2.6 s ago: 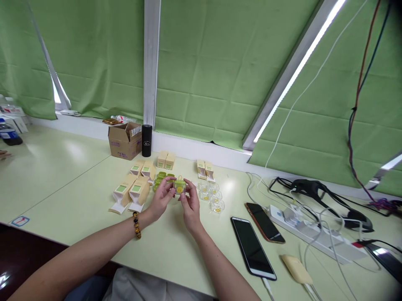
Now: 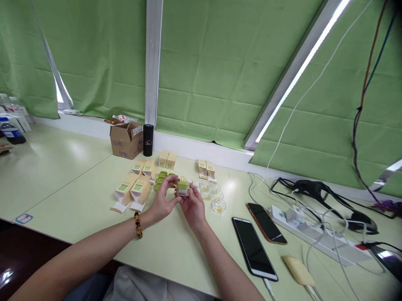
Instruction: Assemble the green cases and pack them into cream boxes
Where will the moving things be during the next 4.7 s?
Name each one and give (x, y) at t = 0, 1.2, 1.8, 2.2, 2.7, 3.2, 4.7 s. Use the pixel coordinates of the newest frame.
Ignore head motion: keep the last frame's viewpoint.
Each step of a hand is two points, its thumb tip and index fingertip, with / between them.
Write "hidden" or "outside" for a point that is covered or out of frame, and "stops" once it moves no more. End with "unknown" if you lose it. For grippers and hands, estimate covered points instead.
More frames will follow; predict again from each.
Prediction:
green and clear assembled case: (183, 188) (180, 192) (176, 201) stops
cream box with green label: (203, 168) (203, 168) (203, 168) (203, 168) (203, 168) (202, 166) (184, 178)
left hand: (182, 197)/(178, 178) (175, 202)/(183, 193) (162, 177)/(163, 174) (163, 178)/(165, 177) (167, 177)/(169, 178) (169, 180)/(170, 180) (176, 185)/(174, 167)
right hand: (189, 188)/(187, 184) (178, 199)/(184, 185) (179, 210)/(177, 191) (176, 207)/(176, 189) (205, 178)/(200, 178) (198, 173)/(199, 178) (192, 194)/(195, 181)

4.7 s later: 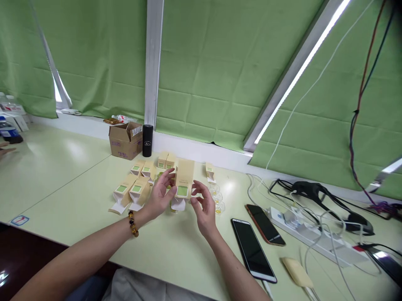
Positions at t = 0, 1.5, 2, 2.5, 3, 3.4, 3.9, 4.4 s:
left hand: (176, 187)/(173, 169) (180, 195)/(177, 180) (175, 188)/(179, 183) (180, 196)/(183, 182) (180, 192)/(183, 181) (182, 194)/(184, 181) (187, 207)/(186, 177) (181, 193)/(180, 179)
right hand: (192, 196)/(194, 182) (190, 200)/(199, 186) (189, 198)/(187, 187) (192, 198)/(191, 185) (189, 196)/(189, 185) (190, 193)/(189, 185) (191, 192)/(192, 183) (189, 199)/(188, 185)

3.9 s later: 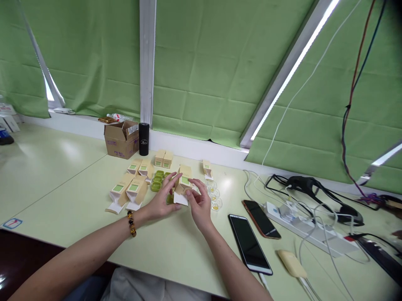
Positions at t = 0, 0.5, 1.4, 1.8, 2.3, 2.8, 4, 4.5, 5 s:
cream box with green label: (184, 180) (181, 181) (180, 182) (181, 181) (181, 181) (181, 180) (170, 174) (170, 173) (173, 179)
left hand: (183, 205)/(182, 175) (178, 191)/(177, 177) (179, 190)/(177, 180) (179, 193)/(177, 180) (180, 192)/(177, 181) (179, 191)/(177, 181) (172, 181)/(167, 171) (169, 181)/(164, 170) (171, 188)/(169, 176)
right hand: (188, 190)/(189, 180) (186, 196)/(185, 183) (182, 196)/(184, 184) (183, 195)/(184, 184) (184, 194)/(184, 184) (185, 193)/(184, 184) (178, 203)/(172, 196) (175, 206)/(174, 191) (177, 206)/(176, 196)

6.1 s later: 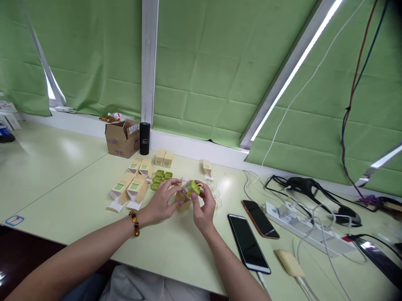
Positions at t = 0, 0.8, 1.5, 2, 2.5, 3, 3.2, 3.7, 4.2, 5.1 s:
green and clear assembled case: (193, 190) (192, 188) (184, 193) (177, 201) (177, 203) (177, 203) (177, 204) (177, 204) hidden hidden
left hand: (181, 200)/(185, 193) (173, 196)/(181, 187) (171, 194)/(180, 183) (170, 194)/(179, 183) (171, 194)/(180, 183) (171, 195)/(180, 184) (171, 195)/(180, 184) (175, 195)/(180, 185) (176, 198)/(173, 185) (177, 198)/(175, 197)
right hand: (194, 192)/(194, 183) (195, 193)/(199, 183) (185, 197)/(188, 188) (181, 200)/(181, 199) (182, 196)/(180, 198) (180, 199)/(178, 200) (182, 195)/(180, 197) (187, 199)/(190, 189) (183, 198)/(187, 190) (187, 199)/(185, 197)

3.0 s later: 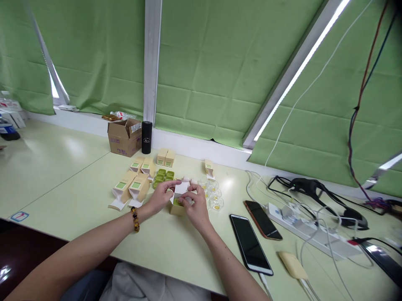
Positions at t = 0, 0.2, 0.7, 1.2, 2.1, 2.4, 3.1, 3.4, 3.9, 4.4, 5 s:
left hand: (172, 194)/(181, 183) (173, 194)/(182, 183) (176, 194)/(182, 184) (178, 197)/(175, 184) (179, 197)/(177, 196) (174, 194)/(176, 193) (175, 203)/(175, 203) (174, 203)/(173, 205) (175, 205)/(171, 208) (174, 191)/(174, 195) (172, 186)/(169, 195)
right hand: (181, 198)/(179, 199) (184, 194)/(182, 196) (189, 198)/(192, 189) (185, 197)/(189, 189) (189, 198)/(187, 196) (185, 201)/(185, 199) (185, 205)/(185, 205) (185, 206)/(185, 207) (185, 207)/(186, 211) (186, 209)/(186, 201) (189, 204)/(189, 196)

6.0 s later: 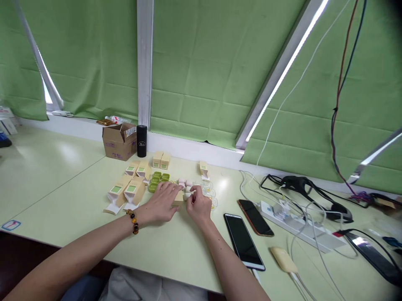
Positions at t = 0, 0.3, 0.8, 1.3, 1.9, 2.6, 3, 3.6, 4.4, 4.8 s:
cream box with green label: (178, 199) (178, 199) (178, 163) (175, 163) (174, 162) stops
green case lid: (152, 188) (152, 188) (152, 188) (152, 188) (152, 188) (152, 188) (152, 188) (154, 188) (174, 191) (177, 193)
left hand: (179, 207)/(185, 190) (175, 200)/(186, 191) (176, 165)/(184, 158) (180, 173)/(184, 166) (182, 172)/(181, 163) (184, 167)/(183, 157) (169, 156)/(172, 159) (150, 189)/(150, 193) (166, 195)/(166, 199) (165, 195)/(174, 189)
right hand: (192, 196)/(190, 191) (192, 196)/(190, 191) (185, 202)/(180, 196) (183, 204)/(177, 198) (181, 205)/(176, 199) (180, 207)/(175, 200) (177, 209)/(171, 205) (172, 213)/(169, 213) (175, 200)/(179, 187) (176, 199)/(178, 187)

